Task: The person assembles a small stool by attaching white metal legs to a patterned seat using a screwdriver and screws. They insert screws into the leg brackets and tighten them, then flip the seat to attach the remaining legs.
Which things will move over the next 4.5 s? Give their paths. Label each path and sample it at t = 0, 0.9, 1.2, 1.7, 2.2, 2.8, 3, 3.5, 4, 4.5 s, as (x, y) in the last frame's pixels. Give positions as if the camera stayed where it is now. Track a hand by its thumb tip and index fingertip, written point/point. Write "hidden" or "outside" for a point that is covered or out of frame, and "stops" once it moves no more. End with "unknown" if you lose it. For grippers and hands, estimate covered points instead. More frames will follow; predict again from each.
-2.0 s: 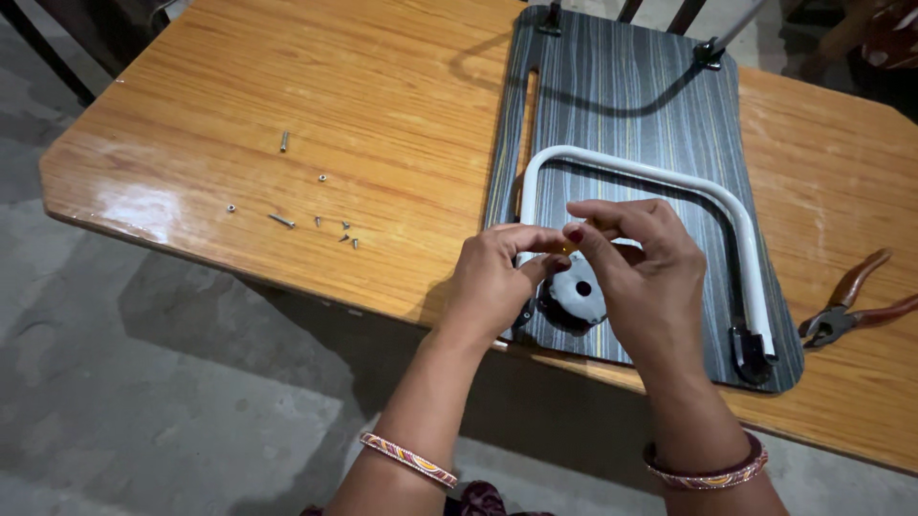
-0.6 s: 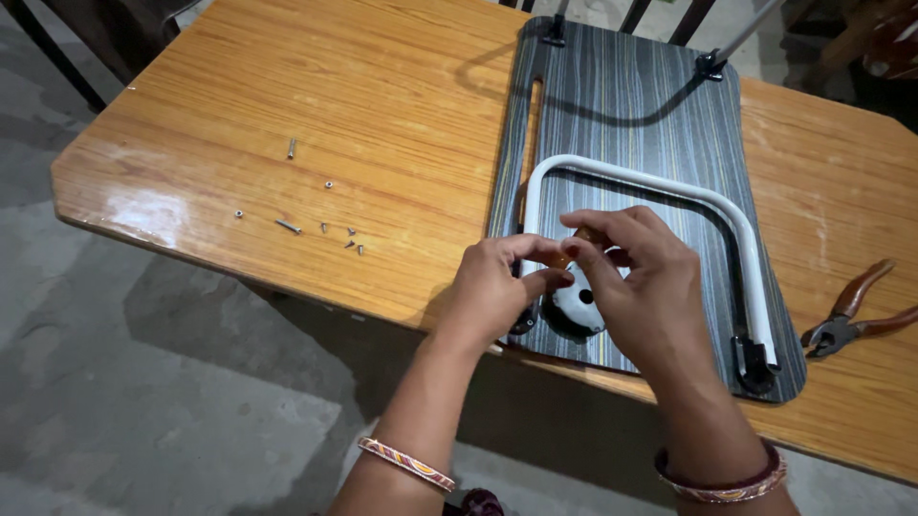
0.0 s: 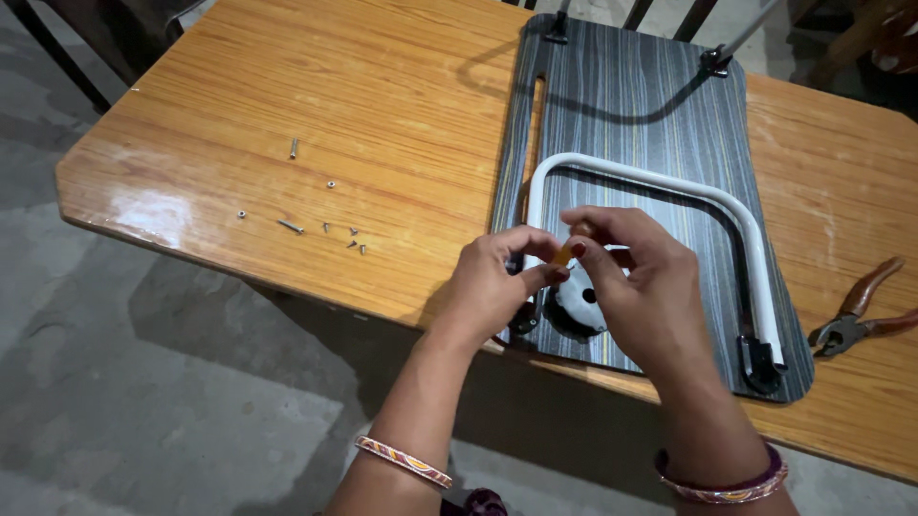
yellow-handled screwdriver: (567, 251) (565, 254) (565, 252) (561, 252) (572, 257) (582, 253) (586, 257) (623, 292) (631, 274) (635, 279)
left hand: (566, 272)/(564, 252) (559, 276)/(563, 244) (554, 283)/(558, 254) (555, 284)/(560, 247) (555, 283)/(559, 249) (532, 286)/(546, 255) (542, 305)/(535, 277) (518, 278)/(520, 269) (527, 282)/(522, 274) (528, 281)/(523, 270)
right hand: (575, 244)/(571, 215) (573, 248)/(569, 219) (565, 239)/(561, 210) (563, 240)/(561, 209) (569, 243)/(586, 201) (585, 240)/(592, 211) (586, 244)/(597, 217) (631, 291)/(641, 265) (643, 265)/(653, 239) (642, 268)/(651, 243)

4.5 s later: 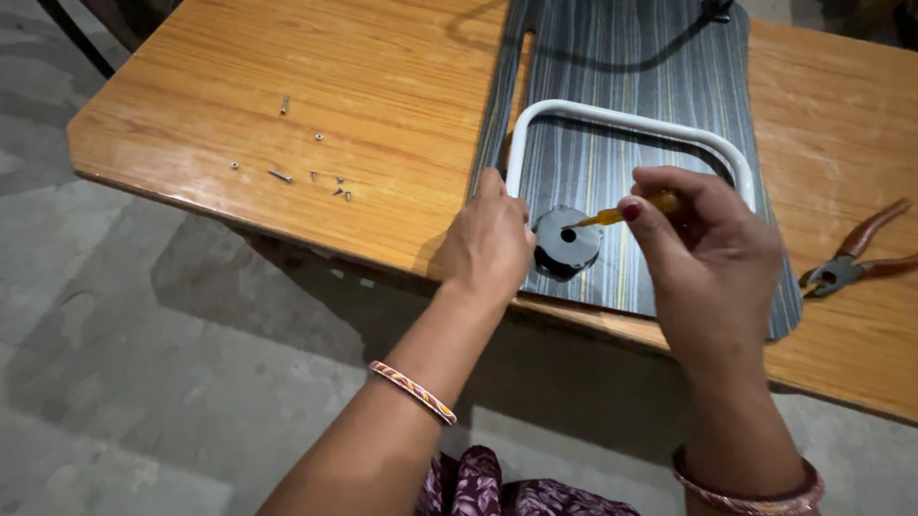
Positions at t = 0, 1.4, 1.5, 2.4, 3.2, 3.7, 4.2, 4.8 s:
yellow-handled screwdriver: (621, 214) (631, 217) (623, 220) (580, 223) (571, 238) (558, 235) (550, 237) (545, 234)
left hand: (525, 233)/(521, 222) (503, 212)/(489, 192) (490, 191)/(483, 193) (378, 182)/(371, 176) (479, 240)/(494, 209) (496, 264)/(516, 223) stops
right hand: (627, 202)/(638, 175) (639, 208)/(650, 175) (633, 208)/(643, 177) (592, 216)/(600, 179) (581, 224)/(596, 196) (570, 234)/(581, 202) (564, 231)/(576, 199) (558, 232)/(566, 197)

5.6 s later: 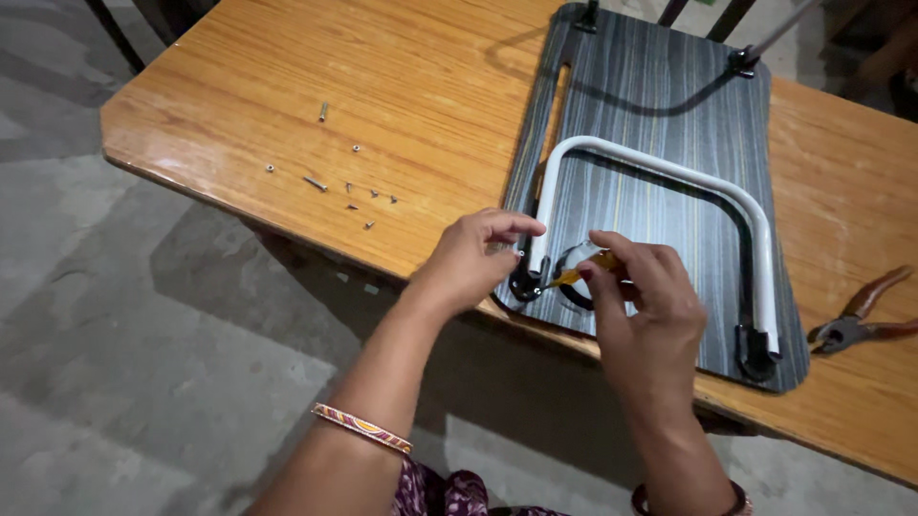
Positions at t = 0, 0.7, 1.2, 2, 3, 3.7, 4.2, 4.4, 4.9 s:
left hand: (514, 257)/(541, 227) (561, 270)/(573, 265) (569, 267)/(577, 256) (546, 285)/(578, 255) (566, 283)/(573, 252) (564, 272)/(580, 253) (564, 279)/(589, 252) (566, 276)/(589, 248) (575, 279)/(589, 255)
right hand: (586, 266)/(596, 230) (574, 264)/(561, 231) (569, 258)/(578, 237) (588, 254)/(588, 220) (583, 249)/(582, 227) (579, 255)/(593, 225) (593, 255)/(586, 220) (596, 258)/(582, 218) (588, 252)/(595, 219)

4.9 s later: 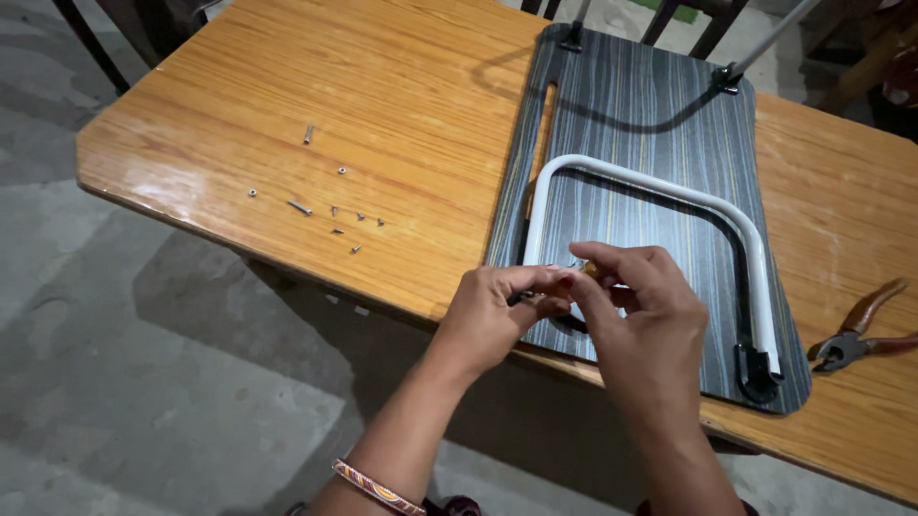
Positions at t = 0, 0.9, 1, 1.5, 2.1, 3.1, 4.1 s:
left hand: (560, 302)/(574, 278) (553, 299)/(569, 288) (553, 302)/(567, 277) (561, 303)/(571, 275) (559, 307)/(559, 280) (551, 311)/(551, 283) (547, 297)/(563, 281)
right hand: (572, 276)/(578, 244) (561, 289)/(557, 260) (561, 283)/(565, 256) (575, 277)/(572, 246) (565, 282)/(579, 227) (572, 280)/(572, 241) (554, 276)/(555, 253)

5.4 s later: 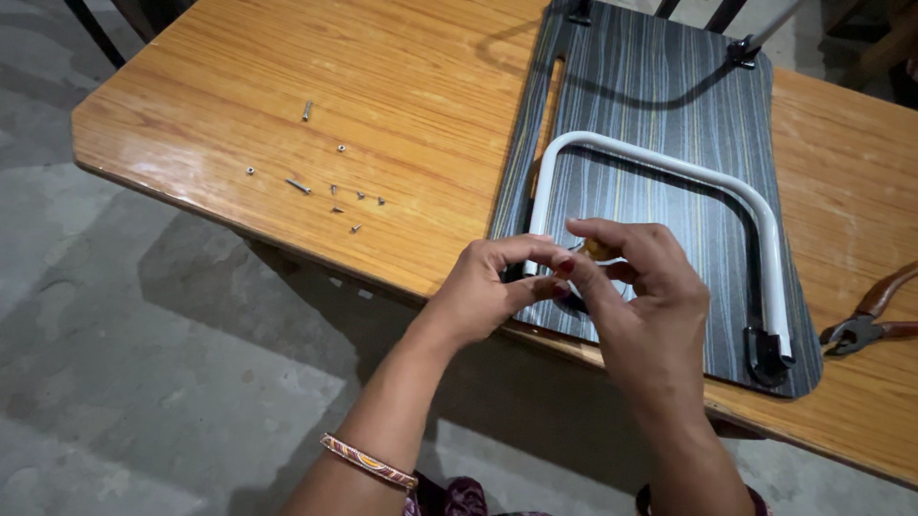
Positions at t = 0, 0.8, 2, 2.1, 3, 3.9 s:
yellow-handled screwdriver: (574, 262) (585, 260) (621, 242) (624, 239) (642, 240) (596, 232)
left hand: (566, 289)/(573, 260) (507, 302)/(543, 288) (502, 270)/(514, 275) (510, 268)/(528, 273) (518, 277)/(527, 283) (386, 202)/(382, 196)
right hand: (567, 263)/(571, 227) (605, 245)/(597, 201) (651, 215)/(643, 175) (655, 213)/(644, 173) (671, 210)/(661, 171) (625, 227)/(626, 193)

